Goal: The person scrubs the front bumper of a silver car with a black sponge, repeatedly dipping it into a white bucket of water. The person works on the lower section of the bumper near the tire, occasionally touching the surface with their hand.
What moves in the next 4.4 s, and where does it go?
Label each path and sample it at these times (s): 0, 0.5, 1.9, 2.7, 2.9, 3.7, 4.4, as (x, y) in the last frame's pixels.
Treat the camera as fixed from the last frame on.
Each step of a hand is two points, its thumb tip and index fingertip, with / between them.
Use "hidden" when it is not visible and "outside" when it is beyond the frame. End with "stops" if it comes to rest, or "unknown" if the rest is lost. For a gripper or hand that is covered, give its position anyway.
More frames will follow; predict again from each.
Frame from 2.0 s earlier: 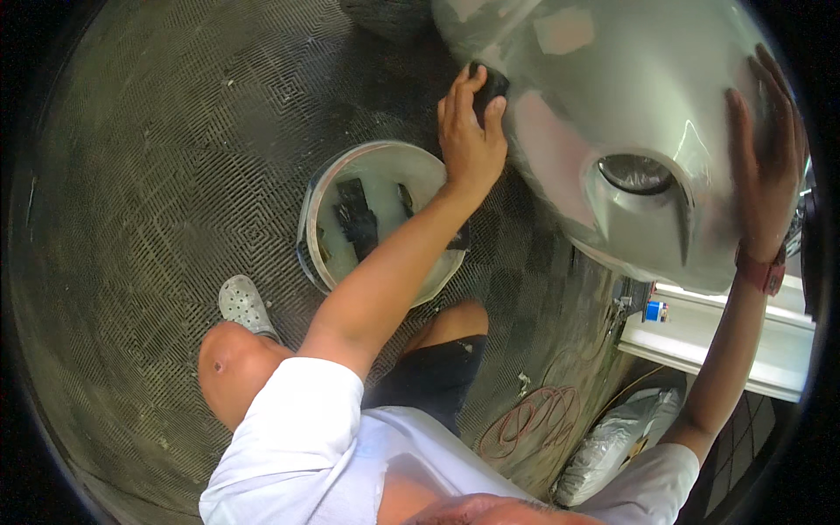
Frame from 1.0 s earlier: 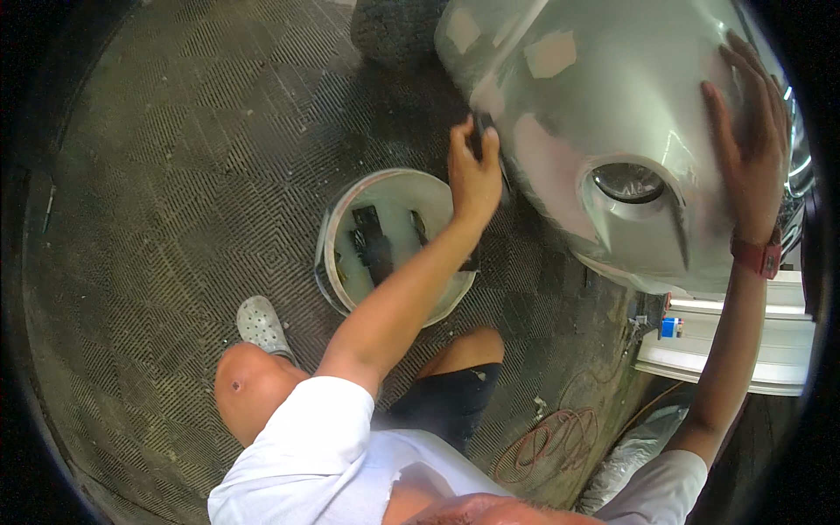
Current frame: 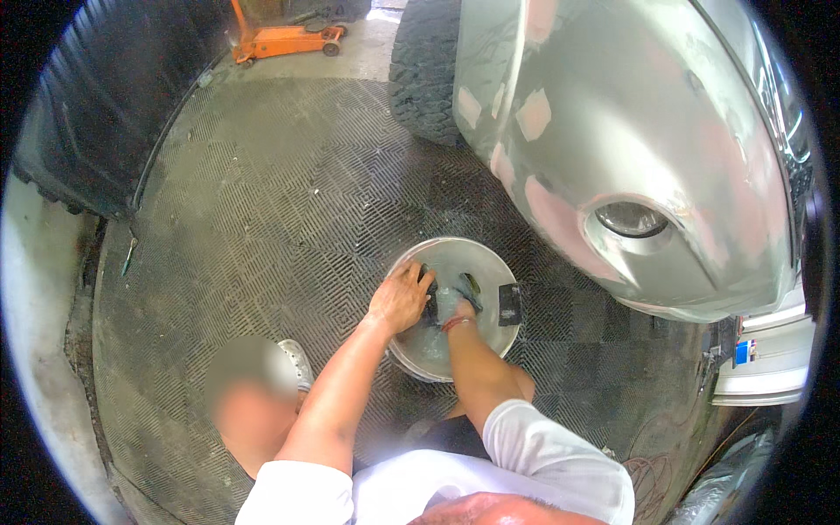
small black sanding sponge: (429, 285) (459, 281) hidden hidden hidden hidden hidden
long black sanding sponge: hidden hidden (439, 272) (432, 280) (439, 256) outside outside
white plastic bucket: (451, 310) (451, 310) (451, 310) (451, 310) (451, 310) (424, 277) (405, 241)
left hand: (429, 297)/(431, 270) (429, 298)/(443, 282) (439, 255)/(425, 230) (433, 256)/(429, 253) (436, 258)/(446, 243) (411, 246)/(437, 225) (412, 228)/(429, 210)
right hand: (458, 288)/(449, 286) (450, 231)/(456, 258) (435, 279)/(459, 267) (432, 254)/(441, 268) (411, 288)/(439, 276) (545, 67)/(524, 15) (583, 66)/(555, 27)

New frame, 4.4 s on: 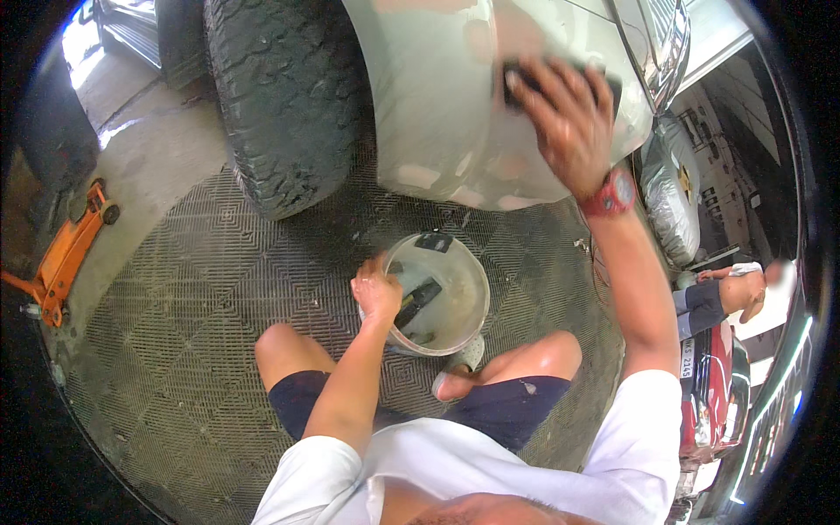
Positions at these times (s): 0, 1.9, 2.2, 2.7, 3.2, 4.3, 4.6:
long black sanding sponge: (562, 88) (560, 94) (559, 78) (567, 67) (558, 72) (584, 114) (554, 119)
right hand: (543, 110)/(512, 78) (551, 101)/(512, 68) (546, 92)/(508, 55) (550, 93)/(513, 58) (544, 84)/(506, 45) (564, 113)/(542, 74) (537, 120)/(517, 85)

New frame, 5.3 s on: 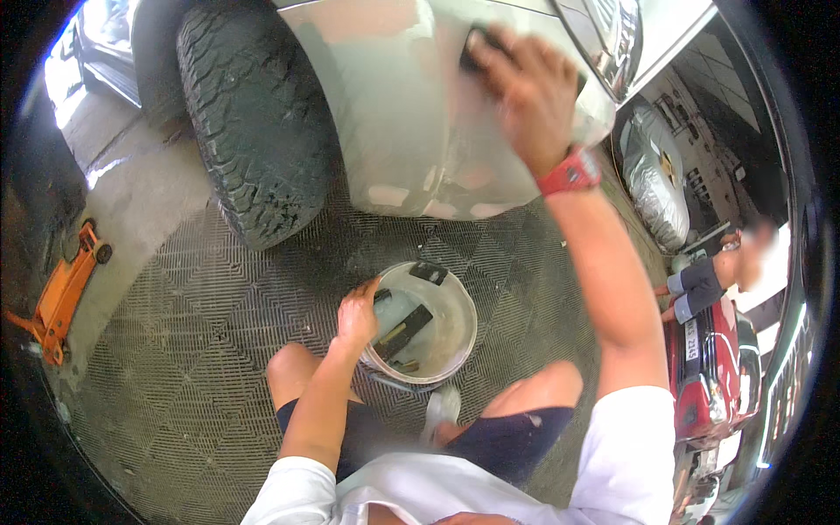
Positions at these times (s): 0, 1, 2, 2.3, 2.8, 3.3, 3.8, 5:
long black sanding sponge: (521, 64) hidden (400, 337) (367, 325) (399, 290) (467, 215) (509, 84) (534, 99)
left hand: (364, 310)/(374, 280) (388, 331)/(382, 325) (436, 45)/outside (487, 110)/(452, 59) (407, 310)/(386, 276) (383, 302)/(352, 291) (385, 314)/(362, 294) (417, 349)/(408, 329)
right hand: (501, 89)/(471, 52) (362, 353)/(357, 346) (395, 355)/(402, 326) (364, 335)/(372, 311) (360, 348)/(359, 325) (450, 239)/(464, 213) (487, 104)/(469, 75) (512, 101)/(480, 70)

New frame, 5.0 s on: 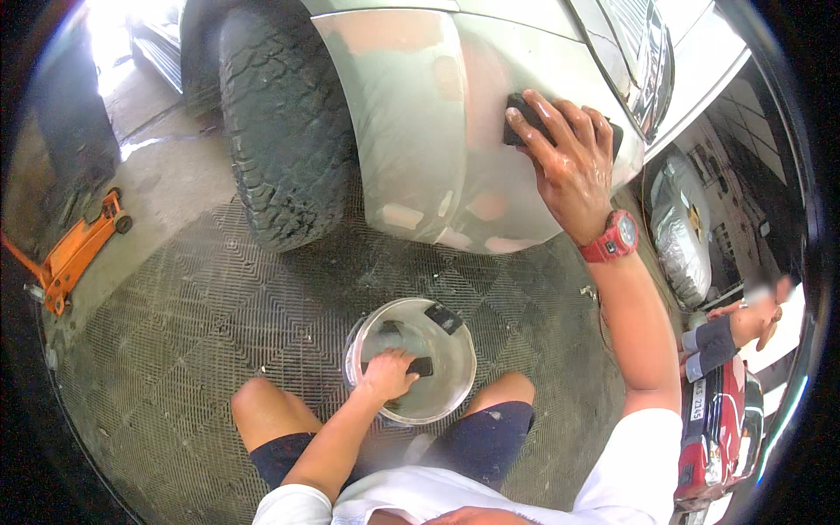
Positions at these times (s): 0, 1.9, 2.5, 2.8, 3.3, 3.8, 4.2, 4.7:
long black sanding sponge: (562, 130) (433, 345) (435, 342) (429, 341) (468, 283) (532, 163) (527, 169) (543, 173)
left hand: (417, 377)/(413, 355) (412, 339)/(404, 328) (410, 332)/(423, 309) (407, 332)/(416, 314) (401, 328)/(385, 309) (395, 324)/(385, 300) stops
right hand: (539, 130)/(508, 96) (430, 363)/(440, 328) (427, 350)/(447, 328) (418, 354)/(436, 330) (449, 301)/(467, 274) (521, 160)/(489, 133) (518, 167)/(481, 137) (520, 173)/(493, 152)

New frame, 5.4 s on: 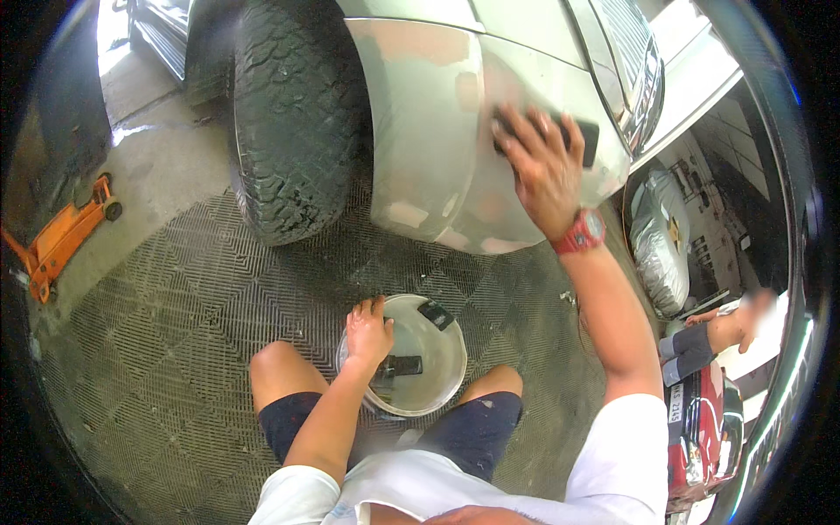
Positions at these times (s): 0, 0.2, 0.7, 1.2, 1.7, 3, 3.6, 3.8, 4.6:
long black sanding sponge: (546, 136) (535, 90) (564, 128) (541, 71) (551, 131) (548, 115) (481, 243) (390, 365) (374, 350)
left hand: (389, 323)/(380, 298) (391, 323)/(381, 298) (391, 322)/(381, 298) (392, 322)/(383, 297) (388, 322)/(378, 296) (389, 323)/(381, 299) (387, 327)/(385, 303) (385, 354)/(394, 338) (373, 327)/(374, 325)
right hand: (521, 154)/(499, 130) (520, 119)/(490, 88) (542, 136)/(515, 108) (530, 93)/(500, 66) (534, 135)/(503, 108) (532, 136)/(513, 100) (470, 263)/(461, 239) (391, 368)/(395, 351) (385, 371)/(382, 355)

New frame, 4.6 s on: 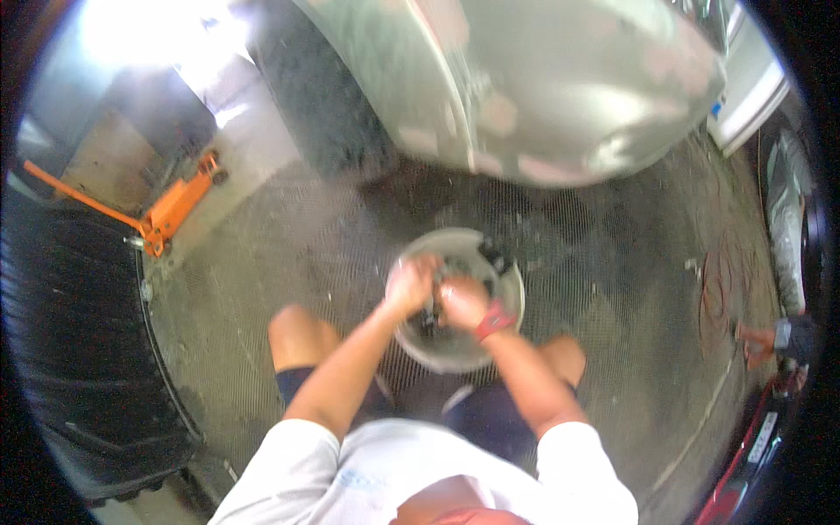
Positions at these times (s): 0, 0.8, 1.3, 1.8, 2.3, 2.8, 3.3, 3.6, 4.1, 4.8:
long black sanding sponge: (437, 291) (530, 296) (520, 265) (500, 262) (412, 304) (439, 240) (511, 52) outside (561, 59) (563, 54)
left hand: (437, 266)/(443, 264) (452, 321)/(441, 318) outside outside (435, 268)/(426, 228) (424, 278)/(419, 239) (431, 277)/(425, 240) stops
right hand: (445, 316)/(446, 298) (519, 291)/(529, 290) (510, 260)/(520, 260) (489, 262)/(502, 256) (412, 311)/(414, 292) (428, 312)/(428, 300) (489, 90)/(452, 59) (506, 28)/(463, 4) (545, 52)/(493, 25) (547, 57)/(490, 28)

